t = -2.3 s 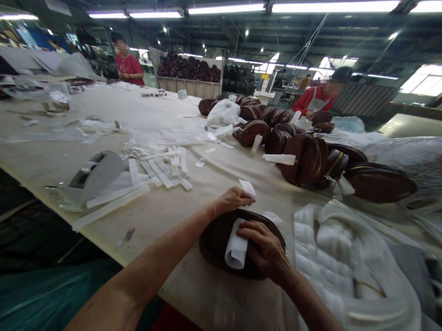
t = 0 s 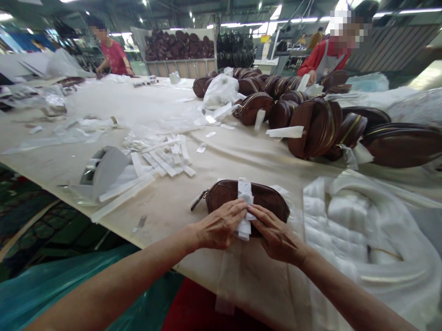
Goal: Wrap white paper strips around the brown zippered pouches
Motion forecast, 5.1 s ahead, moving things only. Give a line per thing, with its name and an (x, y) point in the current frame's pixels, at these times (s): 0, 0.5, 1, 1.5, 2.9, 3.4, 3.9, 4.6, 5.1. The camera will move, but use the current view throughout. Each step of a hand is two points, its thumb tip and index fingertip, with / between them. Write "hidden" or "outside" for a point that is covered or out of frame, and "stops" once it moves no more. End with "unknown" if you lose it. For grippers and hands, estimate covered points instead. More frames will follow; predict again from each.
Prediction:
brown zippered pouch: (247, 207) (246, 206) (239, 204) (245, 203) hidden hidden (252, 210) (247, 205) (246, 206)
white wrapping strip: (244, 195) (247, 195) (246, 195) (252, 196) hidden hidden (259, 205) (248, 195) (245, 197)
wide white paper strip: hidden hidden hidden hidden hidden hidden hidden (259, 233) (236, 233)
left hand: (233, 233)/(252, 212) (234, 231)/(252, 218) (232, 225)/(250, 214) (232, 224)/(256, 222) unknown
right hand: (266, 233)/(245, 219) (265, 233)/(248, 218) (257, 234)/(243, 221) (257, 241)/(245, 228) unknown

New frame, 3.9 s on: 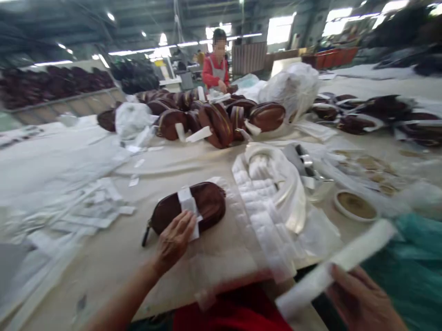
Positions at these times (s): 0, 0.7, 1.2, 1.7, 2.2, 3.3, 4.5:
white wrapping strip: (187, 202) (181, 199) (179, 202) (178, 203) (179, 203) (183, 206) (183, 222)
wide white paper strip: hidden (201, 224) (190, 235) stops
left hand: (181, 230)/(196, 217) (184, 232)/(191, 218) (183, 231)/(191, 218) (182, 232)/(189, 217) (181, 241)/(187, 220) (196, 233)/(193, 226) (192, 229)/(193, 226)

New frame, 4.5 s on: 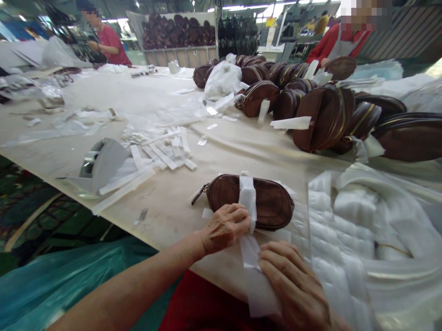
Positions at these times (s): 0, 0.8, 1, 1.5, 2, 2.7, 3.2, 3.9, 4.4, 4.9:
white wrapping strip: (249, 216) (246, 195) (247, 186) (248, 190) (248, 194) (251, 196) (252, 196) (251, 194) (249, 192) (247, 189)
left hand: (251, 226)/(250, 222) (249, 228)/(245, 226) (252, 205)/(250, 208) (252, 205)/(253, 197) (248, 205)/(250, 202) (251, 206)/(254, 199) (251, 207)/(257, 198) (250, 204)/(255, 198) (249, 207)/(255, 196) (250, 208)/(253, 197)
right hand: (276, 277)/(256, 271) (248, 189)/(251, 197) (249, 189)/(251, 198) (253, 183)/(256, 191) (290, 195)/(290, 198) outside outside outside (254, 182)/(262, 187) (246, 182)/(247, 179)

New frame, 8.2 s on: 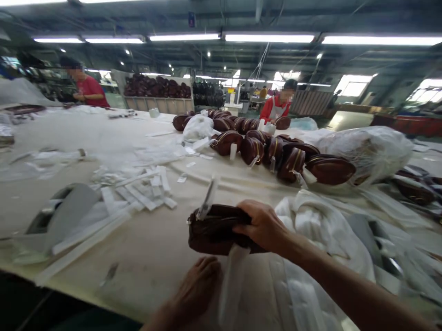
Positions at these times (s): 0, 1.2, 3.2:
brown zippered pouch: (227, 230) (232, 251) (186, 246)
long narrow white paper strip: (86, 245) (86, 245) (160, 193)
right hand: (234, 230)/(235, 222) (248, 248)/(249, 236) (153, 187)/(150, 188)

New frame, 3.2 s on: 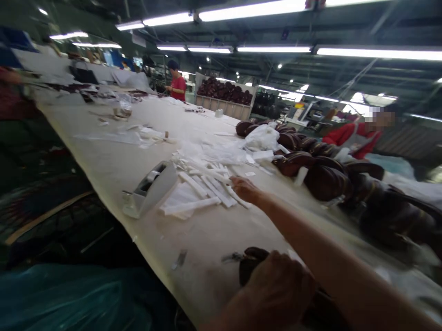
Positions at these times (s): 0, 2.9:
brown zippered pouch: (283, 285) (340, 312)
long narrow white paper strip: (237, 197) (361, 304)
left hand: (313, 279)/(296, 263) (339, 301)/(322, 277)
right hand: (233, 188)/(228, 188) outside

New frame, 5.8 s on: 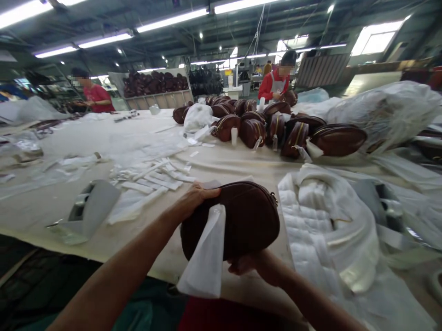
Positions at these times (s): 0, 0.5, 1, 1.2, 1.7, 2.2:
brown zippered pouch: (231, 222) (235, 225) (237, 227) (235, 231) (231, 228) (232, 229)
white wrapping strip: (236, 262) (231, 274) (225, 288) (225, 288) (222, 191) (222, 197)

